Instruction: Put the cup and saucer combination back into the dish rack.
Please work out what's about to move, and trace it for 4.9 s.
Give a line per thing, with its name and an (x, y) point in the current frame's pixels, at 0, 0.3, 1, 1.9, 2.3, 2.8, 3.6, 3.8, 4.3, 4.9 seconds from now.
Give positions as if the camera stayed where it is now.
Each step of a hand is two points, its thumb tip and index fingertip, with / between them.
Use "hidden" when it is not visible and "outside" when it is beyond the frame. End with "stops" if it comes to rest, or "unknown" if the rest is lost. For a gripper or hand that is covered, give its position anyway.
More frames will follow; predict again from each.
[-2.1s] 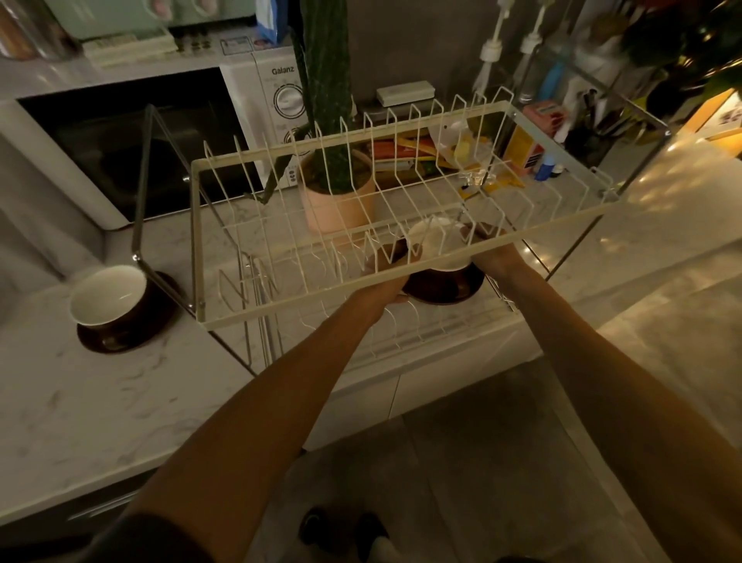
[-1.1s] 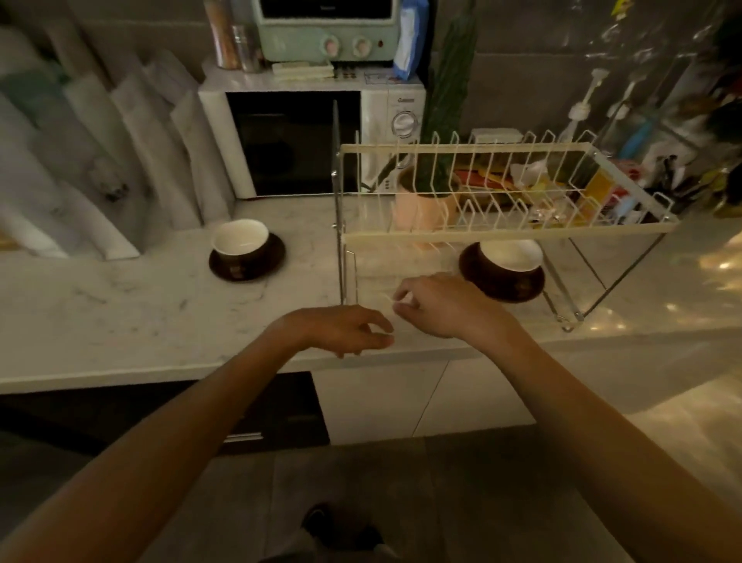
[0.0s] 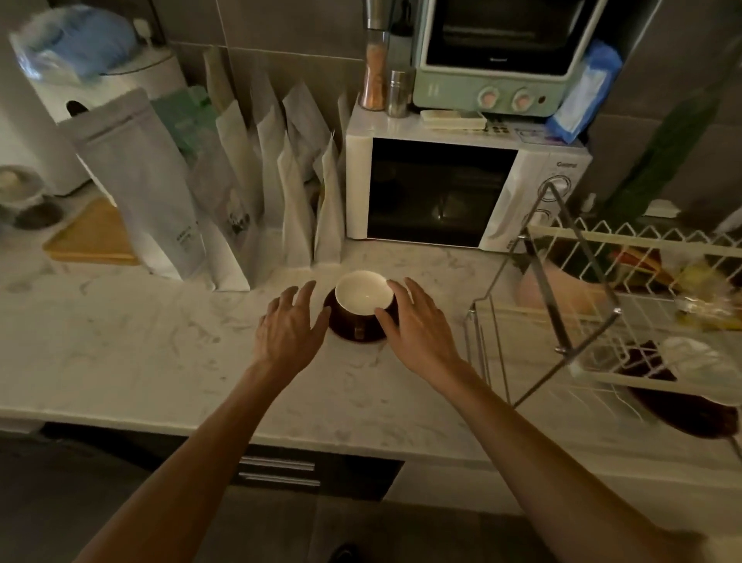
brown cup with white interior and brown saucer: (362, 304) (362, 304) (363, 303) (367, 345) (387, 414) (491, 527) (621, 466) (604, 432) (580, 387) (562, 370)
left hand: (330, 307)/(310, 281) (334, 290)/(321, 279) (342, 289)/(339, 283) (341, 335)/(334, 318) (358, 410)/(345, 382) (462, 525)/(440, 481) (602, 453)/(572, 415) (587, 414)/(561, 384) (553, 366)/(538, 351) (547, 348)/(535, 342)
right hand: (380, 311)/(392, 279) (381, 291)/(391, 274) (388, 288)/(388, 279) (400, 328)/(393, 310) (428, 394)/(416, 368) (546, 503)/(522, 459) (677, 450)/(651, 418) (650, 415)/(630, 388) (615, 368)/(601, 352) (593, 355)/(575, 340)

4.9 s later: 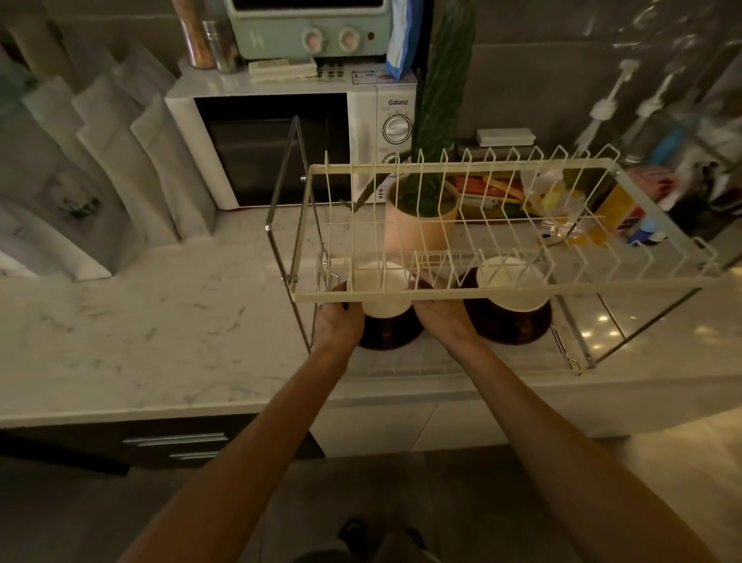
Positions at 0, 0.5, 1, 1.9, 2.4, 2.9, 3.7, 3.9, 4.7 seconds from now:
left hand: (358, 285)/(361, 281) (361, 280)/(365, 276) (420, 293)/(419, 282) (497, 284)/(472, 275) (488, 293)/(467, 280) (493, 289)/(463, 276) (380, 306)/(358, 271) (381, 299)/(359, 267) (356, 289)/(348, 281)
right hand: (408, 285)/(400, 274) (405, 278)/(402, 271) (444, 280)/(444, 276) (544, 282)/(544, 274) (540, 285)/(536, 280) (536, 282)/(529, 280) (413, 288)/(415, 258) (402, 288)/(410, 257) (403, 283)/(401, 270)

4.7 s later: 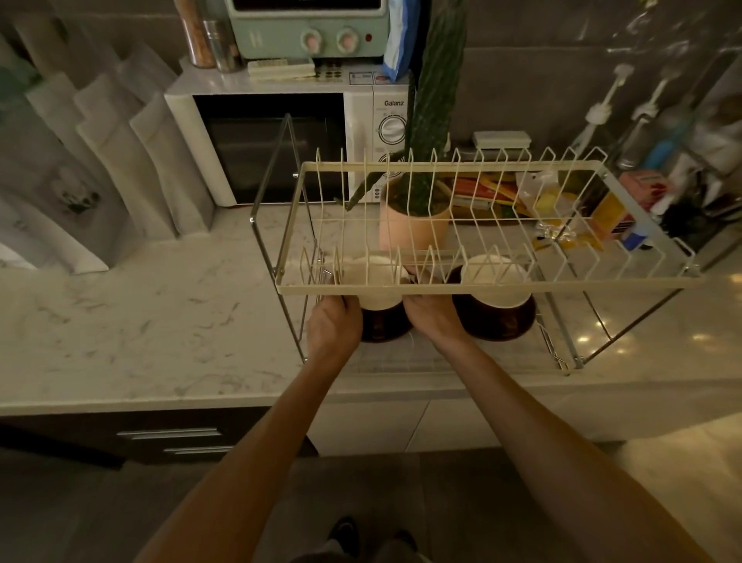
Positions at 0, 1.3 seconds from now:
left hand: (346, 285)/(339, 277) (371, 328)/(355, 309)
right hand: (393, 280)/(392, 268) (401, 300)/(409, 279)

